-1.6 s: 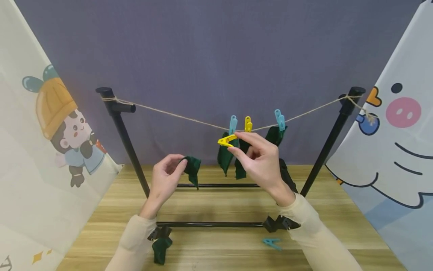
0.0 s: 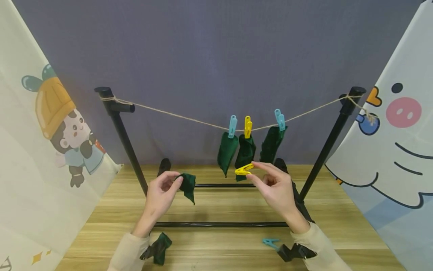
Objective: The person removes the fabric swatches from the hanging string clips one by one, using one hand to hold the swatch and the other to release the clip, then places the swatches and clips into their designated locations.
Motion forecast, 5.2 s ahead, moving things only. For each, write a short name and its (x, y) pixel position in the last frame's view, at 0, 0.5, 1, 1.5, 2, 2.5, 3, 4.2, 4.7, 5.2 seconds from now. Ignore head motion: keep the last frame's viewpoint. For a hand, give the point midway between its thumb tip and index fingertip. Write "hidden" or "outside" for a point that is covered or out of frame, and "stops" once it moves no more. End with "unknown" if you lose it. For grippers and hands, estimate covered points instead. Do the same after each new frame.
yellow clothespin: (244, 170) (249, 179) (254, 186) (259, 192) (260, 196) (263, 202) (263, 212) (260, 232) (255, 236) (255, 239)
dark green fabric swatch: (188, 186) (185, 193) (183, 199) (180, 207) (175, 218) (172, 214) (168, 222) (176, 241) stops
left hand: (182, 179) (179, 186) (177, 192) (176, 200) (170, 208) (166, 212) (164, 217) (177, 241) (178, 242) (178, 238)
right hand: (252, 172) (257, 181) (262, 187) (267, 193) (269, 197) (272, 203) (270, 213) (265, 233) (263, 239) (263, 240)

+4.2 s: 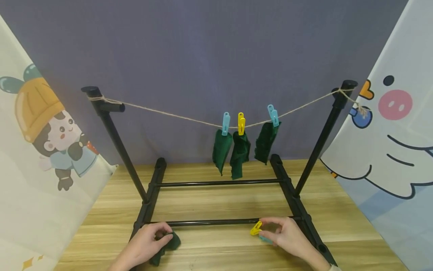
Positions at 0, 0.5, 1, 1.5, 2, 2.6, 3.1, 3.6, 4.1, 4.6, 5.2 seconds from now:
yellow clothespin: (256, 228) (252, 232) (251, 235) stops
left hand: (174, 240) (174, 242) (175, 237) (172, 230) (178, 224) (187, 217) (192, 213) (195, 210) (196, 206) (197, 201) (203, 198)
right hand: (262, 229) (260, 235) (259, 236) (261, 224) (255, 216) (253, 206) (252, 203) (250, 198) (249, 193) (249, 187) (247, 179)

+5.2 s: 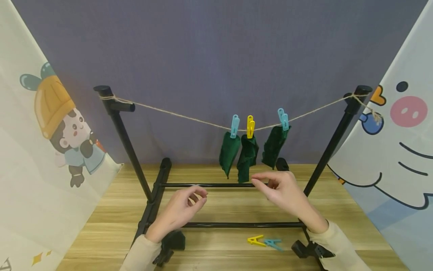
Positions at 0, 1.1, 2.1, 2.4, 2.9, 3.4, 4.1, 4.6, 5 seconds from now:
left hand: (209, 200) (213, 191) (217, 168) (218, 163) (222, 153) (225, 144) (231, 143) stops
right hand: (255, 182) (253, 164) (253, 148) (250, 143) (247, 124) (240, 117) (237, 121) stops

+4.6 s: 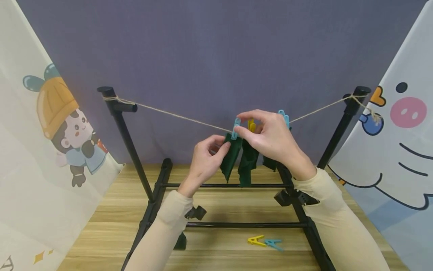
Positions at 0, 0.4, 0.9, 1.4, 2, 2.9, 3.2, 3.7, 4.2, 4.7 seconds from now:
dark green fabric swatch: (231, 156) (231, 156) (230, 156) (229, 157) (226, 160) (224, 165) (221, 165) (218, 167) (216, 170) (215, 173)
light blue clothespin: (236, 128) (235, 128) (234, 127) (235, 125) (239, 121) (239, 130) (241, 134) (240, 140) (242, 148) (246, 156)
left hand: (232, 143) (231, 144) (230, 144) (229, 146) (227, 149) (225, 154) (223, 155) (220, 157) (217, 160) (215, 164)
right hand: (238, 124) (238, 123) (237, 123) (240, 122) (244, 119) (247, 129) (248, 133) (247, 140) (248, 146) (253, 154)

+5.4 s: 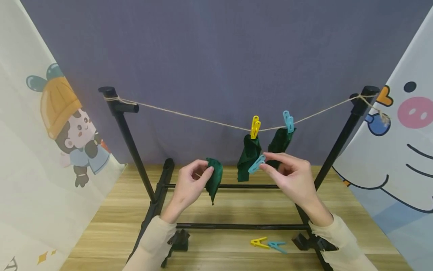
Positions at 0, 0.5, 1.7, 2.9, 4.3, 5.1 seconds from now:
dark green fabric swatch: (214, 178) (211, 181) (204, 190) (196, 197) (188, 211) (184, 223)
light blue clothespin: (256, 164) (260, 169) (270, 181) (276, 191) (281, 206) (282, 210)
left hand: (215, 170) (212, 173) (203, 182) (195, 189) (187, 205) (184, 216)
right hand: (265, 164) (268, 169) (280, 181) (284, 191) (290, 204) (290, 208)

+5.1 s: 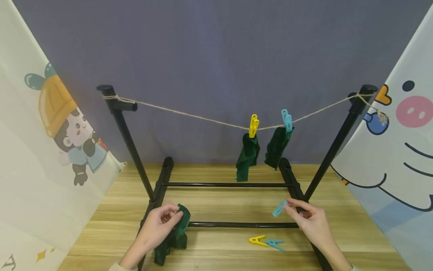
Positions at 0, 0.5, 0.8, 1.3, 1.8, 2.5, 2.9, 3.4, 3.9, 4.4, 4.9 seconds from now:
yellow clothespin: (258, 240) (258, 240) (258, 240) (258, 240) (258, 240) (255, 239) (249, 239) stops
dark green fabric swatch: (182, 221) (182, 236) (183, 236) (184, 237) (183, 237) (183, 237) stops
light blue clothespin: (280, 209) (281, 213) (281, 216) (283, 226) (282, 231) (276, 238) (271, 240) stops
light blue clothespin: (275, 244) (275, 244) (275, 244) (275, 244) (275, 244) (266, 241) (260, 240) stops
left hand: (183, 215) (183, 234) (183, 238) (182, 247) (181, 247) (180, 248) (181, 247) (180, 237) (185, 224) (189, 214) (198, 209)
right hand: (288, 206) (289, 211) (289, 214) (289, 224) (287, 231) (285, 241) (280, 246) (278, 243) (276, 224) (279, 209) (276, 201)

